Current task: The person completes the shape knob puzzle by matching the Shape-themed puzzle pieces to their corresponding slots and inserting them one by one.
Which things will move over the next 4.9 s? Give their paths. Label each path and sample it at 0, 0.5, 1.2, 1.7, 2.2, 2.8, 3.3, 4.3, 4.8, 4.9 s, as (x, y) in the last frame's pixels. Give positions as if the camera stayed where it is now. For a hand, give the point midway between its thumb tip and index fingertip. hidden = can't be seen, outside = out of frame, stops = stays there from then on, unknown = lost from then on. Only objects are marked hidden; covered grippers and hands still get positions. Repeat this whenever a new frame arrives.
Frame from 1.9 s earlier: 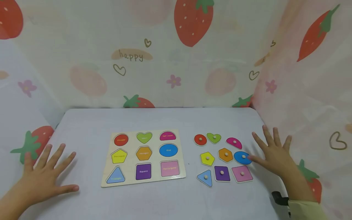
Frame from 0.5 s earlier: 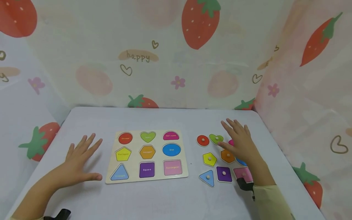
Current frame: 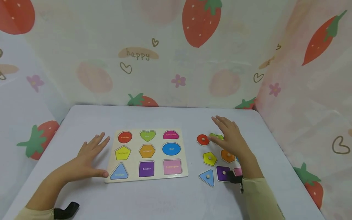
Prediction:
red circle puzzle piece: (203, 140) (203, 140) (203, 140) (203, 140) (202, 138) (202, 133) (188, 130) (159, 124) (143, 126) (139, 126)
left hand: (113, 152) (115, 155) (118, 162) stops
right hand: (206, 127) (203, 126) (199, 133) (198, 137) (198, 135) (198, 131) (184, 128) (158, 123) (142, 124) (139, 124)

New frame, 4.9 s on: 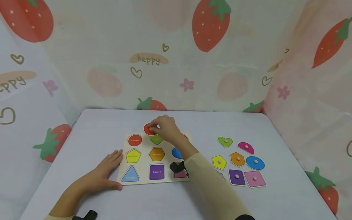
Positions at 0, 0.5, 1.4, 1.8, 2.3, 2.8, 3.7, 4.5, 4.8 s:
red circle puzzle piece: (150, 129) (137, 132) (133, 140) stops
right hand: (149, 127) (138, 129) (134, 136) (134, 137) (134, 137) (135, 138) (152, 145) (184, 130) (196, 127)

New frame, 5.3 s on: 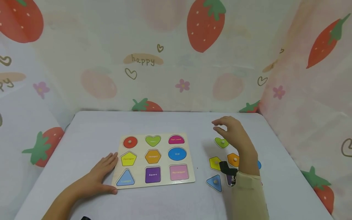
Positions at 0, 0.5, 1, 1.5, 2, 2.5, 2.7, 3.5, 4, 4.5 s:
green heart puzzle piece: (222, 142) (222, 142) (222, 142) (221, 142) (218, 138) (215, 129) (211, 127) (185, 126) (163, 131) (153, 134)
right hand: (209, 125) (216, 128) (216, 135) (216, 139) (215, 136) (212, 127) (209, 126) (185, 125) (164, 129) (155, 132)

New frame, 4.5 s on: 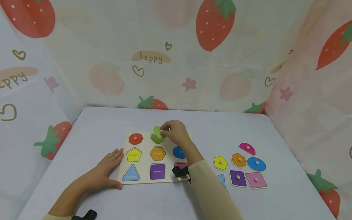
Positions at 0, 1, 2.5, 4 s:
right hand: (160, 130) (157, 135) (163, 141) (233, 129)

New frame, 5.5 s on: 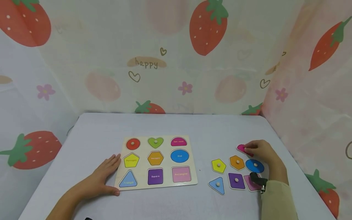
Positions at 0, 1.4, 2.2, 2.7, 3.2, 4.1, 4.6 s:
magenta semicircle puzzle piece: (244, 149) (218, 132) (198, 127) (184, 129) (177, 135) (177, 142) (177, 142)
right hand: (237, 146) (214, 131) (196, 126) (182, 128) (175, 133) (175, 138) (174, 138)

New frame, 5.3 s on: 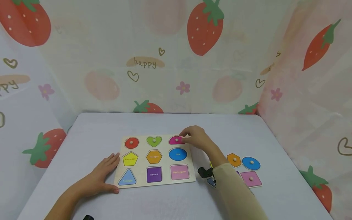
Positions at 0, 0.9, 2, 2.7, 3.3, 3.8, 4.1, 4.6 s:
yellow pentagon puzzle piece: (216, 161) (216, 161) (215, 161) (215, 161) (215, 158) (204, 150) (188, 146) (162, 145)
right hand: (178, 136) (204, 148) (211, 158) (210, 159) (210, 157) (199, 150) (186, 147) (161, 145)

